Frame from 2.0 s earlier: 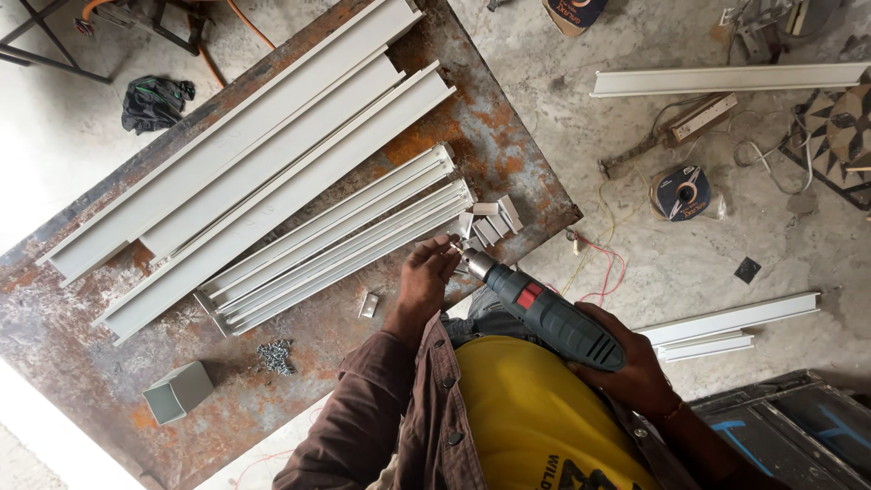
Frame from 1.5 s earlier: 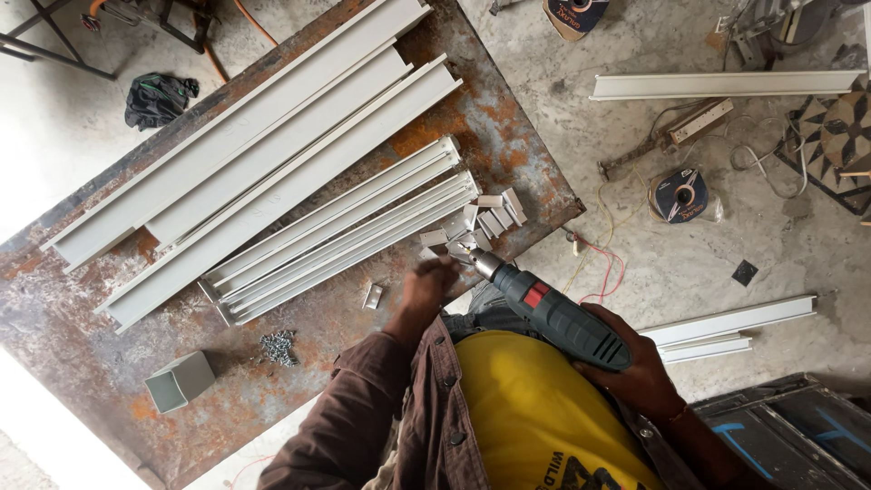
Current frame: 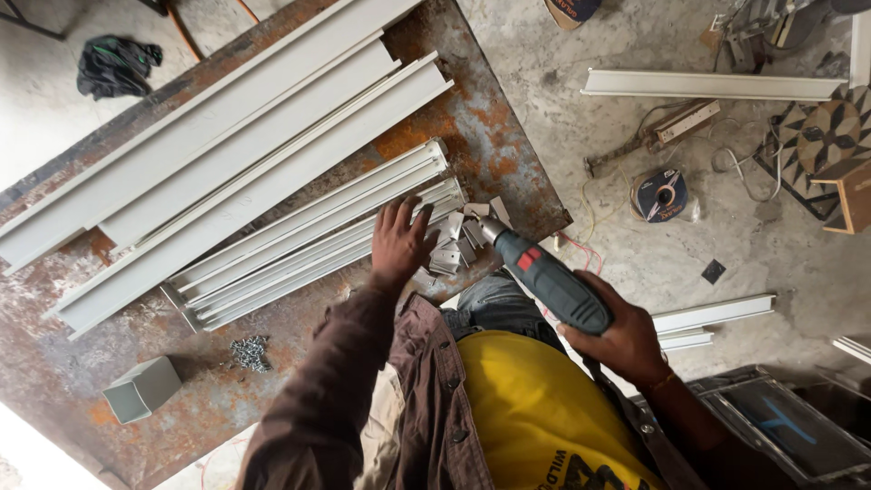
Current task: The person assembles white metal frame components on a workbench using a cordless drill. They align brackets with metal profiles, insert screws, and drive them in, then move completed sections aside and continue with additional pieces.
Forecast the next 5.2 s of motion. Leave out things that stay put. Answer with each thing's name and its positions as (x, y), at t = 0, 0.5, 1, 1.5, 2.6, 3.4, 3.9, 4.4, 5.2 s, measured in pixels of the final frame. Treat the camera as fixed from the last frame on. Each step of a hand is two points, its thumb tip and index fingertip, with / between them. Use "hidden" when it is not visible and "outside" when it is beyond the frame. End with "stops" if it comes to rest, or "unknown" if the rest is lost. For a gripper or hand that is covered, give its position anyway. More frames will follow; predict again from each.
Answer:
dark teal power drill: (547, 276) (526, 266) (518, 256) (495, 265) (489, 263) (570, 274) (615, 272) (604, 277) (539, 230)
short white grooved metal profile: (327, 259) (321, 255) (317, 245) (311, 227) (306, 224) (324, 251) (359, 257) (360, 250) (362, 238)
left hand: (439, 231)/(430, 202) (438, 236)/(443, 203) (437, 233)/(445, 203) (431, 238)/(444, 206) (428, 238)/(442, 215) (423, 244)/(420, 215) (383, 251)/(378, 233) (379, 249)/(372, 226) (380, 233)/(374, 210)
right hand: (562, 332)/(581, 274) (539, 315)/(553, 253) (528, 307)/(540, 246) (511, 323)/(521, 246) (533, 293)/(504, 247) (587, 317)/(599, 262) (624, 306)/(627, 293) (610, 314)/(621, 293) (546, 270)/(564, 229)

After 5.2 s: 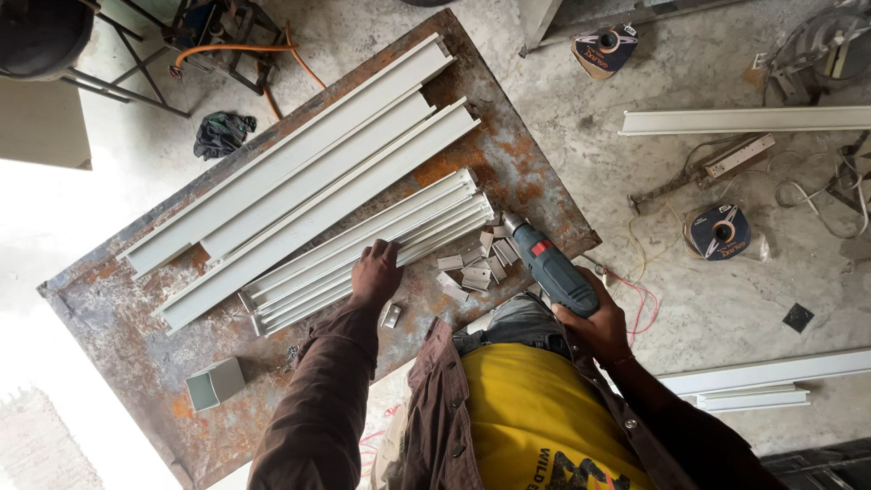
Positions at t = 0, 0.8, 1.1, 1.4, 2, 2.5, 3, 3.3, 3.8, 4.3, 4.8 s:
dark teal power drill: (548, 267) (600, 274) (599, 278) (601, 279) (608, 281) (605, 280) (601, 287) (588, 278) (601, 282) (609, 282) (612, 286)
short white grooved metal profile: (376, 265) (392, 244) (387, 254) (387, 259) (397, 259) (365, 280) (388, 279) (375, 336) (359, 286) (371, 273) (371, 286)
short white grooved metal profile: (361, 237) (361, 237) (361, 237) (361, 237) (361, 237) (361, 237) (361, 237) (361, 237) (361, 237) (361, 237) (363, 256)
left hand: (402, 267)/(397, 246) (360, 230)/(389, 240) (356, 235)/(387, 241) (359, 241)/(388, 247) (370, 244)/(395, 258) (421, 248)/(409, 241) (467, 229)/(458, 238) (449, 327)/(422, 303) (411, 286)/(400, 261) (405, 260)/(401, 238) (394, 267)/(389, 252)
right hand: (554, 307)/(576, 268) (604, 312)/(614, 298) (603, 315)/(613, 305) (605, 316)/(619, 300) (609, 317)/(620, 304) (611, 315)/(612, 307) (601, 312)/(612, 311) (591, 310)/(601, 301) (606, 322)/(610, 309) (613, 322)/(616, 313) (621, 324)/(623, 321)

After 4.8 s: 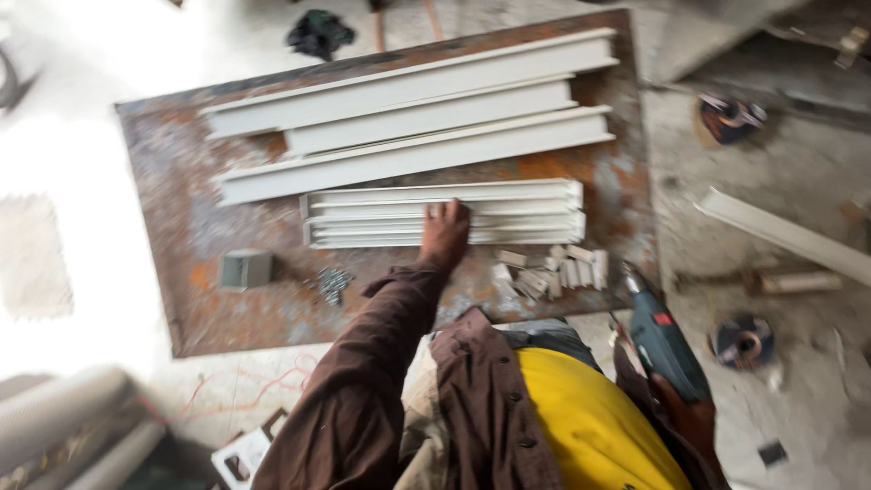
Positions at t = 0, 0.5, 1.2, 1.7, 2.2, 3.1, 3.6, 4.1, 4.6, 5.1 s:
dark teal power drill: (663, 340) (659, 342) (645, 328) (636, 318) (654, 331) (660, 329) (653, 253) (646, 241) (663, 239) (663, 239)
short white grooved metal profile: (446, 231) (381, 260) (92, 240) (123, 255) (130, 225) (188, 215) stops
short white grooved metal profile: (442, 200) (399, 216) (116, 212) (177, 249) (174, 220) (222, 200) stops
long white metal channel profile: (415, 155) (415, 155) (415, 155) (415, 155) (415, 155) (423, 149) (436, 151) (429, 167) (485, 199) (473, 196)
left hand: (462, 226)/(463, 208) (384, 259)/(404, 225) (142, 237)/(144, 216) (126, 292)/(166, 273) (160, 245)/(172, 226) (460, 158)/(465, 153) (448, 164)/(469, 127) (442, 188)/(458, 147) (466, 220)/(486, 174) (444, 206)/(448, 159)
right hand: (656, 379)/(657, 377) (650, 362)/(657, 362) (613, 335)/(624, 335) (604, 313)/(617, 310) (634, 338)/(647, 334) (650, 361)/(655, 351) (675, 267)/(659, 258) (669, 250)/(702, 249) (611, 245)/(616, 193) (621, 245)/(621, 202)

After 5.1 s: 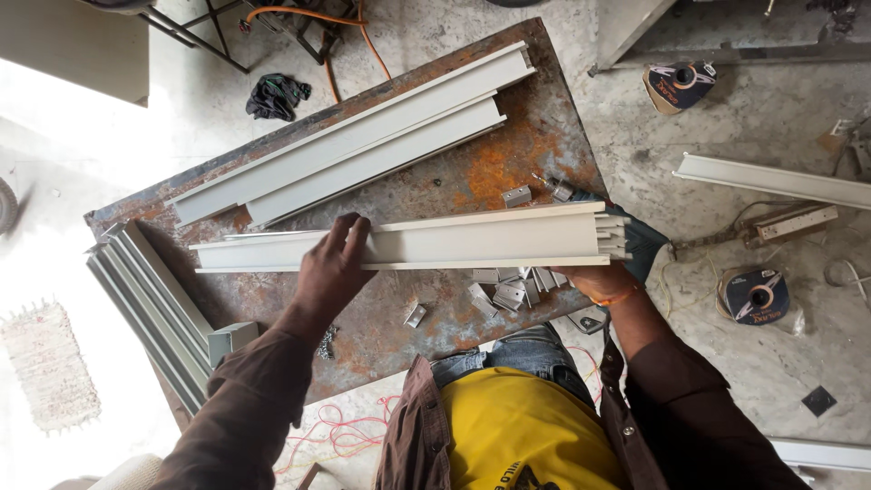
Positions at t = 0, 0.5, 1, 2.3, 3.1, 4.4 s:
long white metal channel profile: (406, 245) (322, 245) (338, 291) (353, 272) stops
long white metal channel profile: (422, 222) (424, 206) (353, 226) stops
left hand: (379, 262)/(365, 221) (322, 255)/(335, 205) (357, 273)/(366, 251) (426, 253)/(428, 231) (438, 250)/(433, 223) (411, 215)/(421, 182)
right hand: (559, 263)/(551, 218) (534, 209)/(528, 204) (487, 235)/(483, 230) (539, 245)/(545, 232) (530, 209)/(530, 203) (530, 188)/(530, 198)

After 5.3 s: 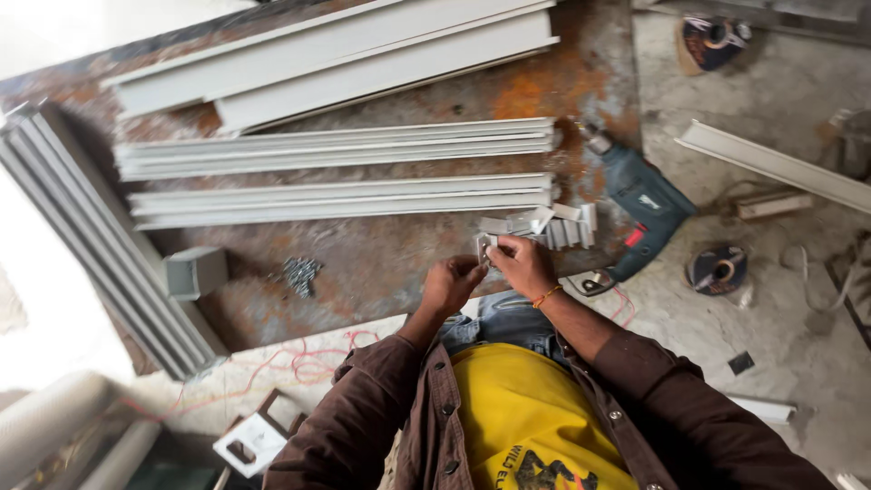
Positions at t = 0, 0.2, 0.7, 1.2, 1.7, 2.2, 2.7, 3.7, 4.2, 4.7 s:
small metal angle bracket: (486, 248) (556, 207) (560, 190) (558, 191) (563, 191) (563, 192) (555, 191) (553, 194) (551, 197) (558, 184)
left hand: (484, 270)/(480, 263) (469, 222)/(477, 192) (465, 207)/(476, 175) (466, 203)/(477, 172) (468, 203)/(477, 172) (467, 204)/(476, 173) (468, 203)/(476, 172) (466, 208)/(478, 174) (470, 207)/(478, 174) (315, 274)/(287, 270)
right hand: (491, 251)/(495, 252) (553, 212)/(559, 210) (560, 194)/(570, 188) (557, 195)/(568, 189) (567, 196)/(575, 190) (571, 196)/(577, 190) (560, 198)/(566, 191) (557, 199)/(560, 189) (565, 203)/(553, 195) (662, 210)/(660, 225)

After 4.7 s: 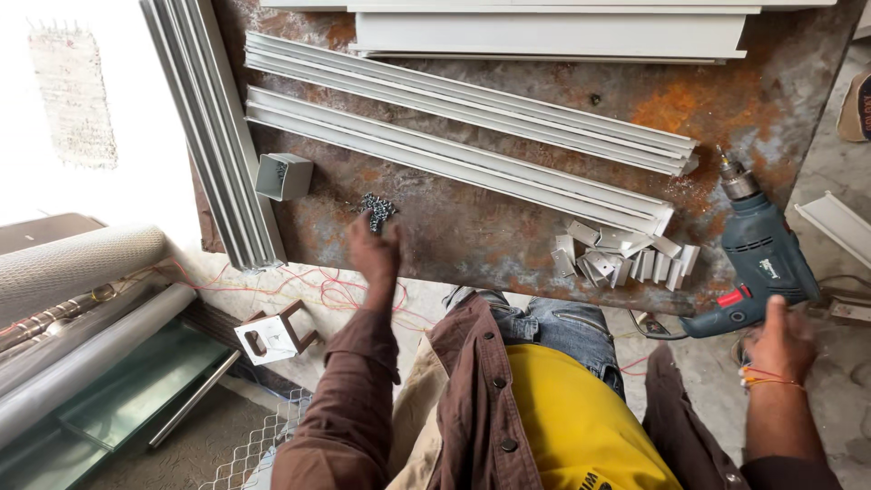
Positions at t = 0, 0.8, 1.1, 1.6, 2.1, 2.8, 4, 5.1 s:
dark teal power drill: (762, 252) (797, 277) outside (735, 438) (651, 430) (645, 430) (733, 361) (728, 326)
small metal screw: hidden hidden (367, 211) (546, 242) (568, 288) (569, 294) hidden hidden
left hand: (396, 223)/(373, 210) (375, 224)/(371, 217) (360, 215)/(359, 208) (539, 238)/(536, 236) (549, 277)/(557, 273) (571, 279)/(570, 294) (633, 259)/(686, 240) (642, 258)/(676, 242)
right hand: (782, 293)/(768, 307) (824, 325)/(755, 324) outside/(806, 392) outside/(743, 446) (654, 487)/(665, 449) outside/(654, 457) (693, 411)/(750, 380) (684, 376)/(740, 343)

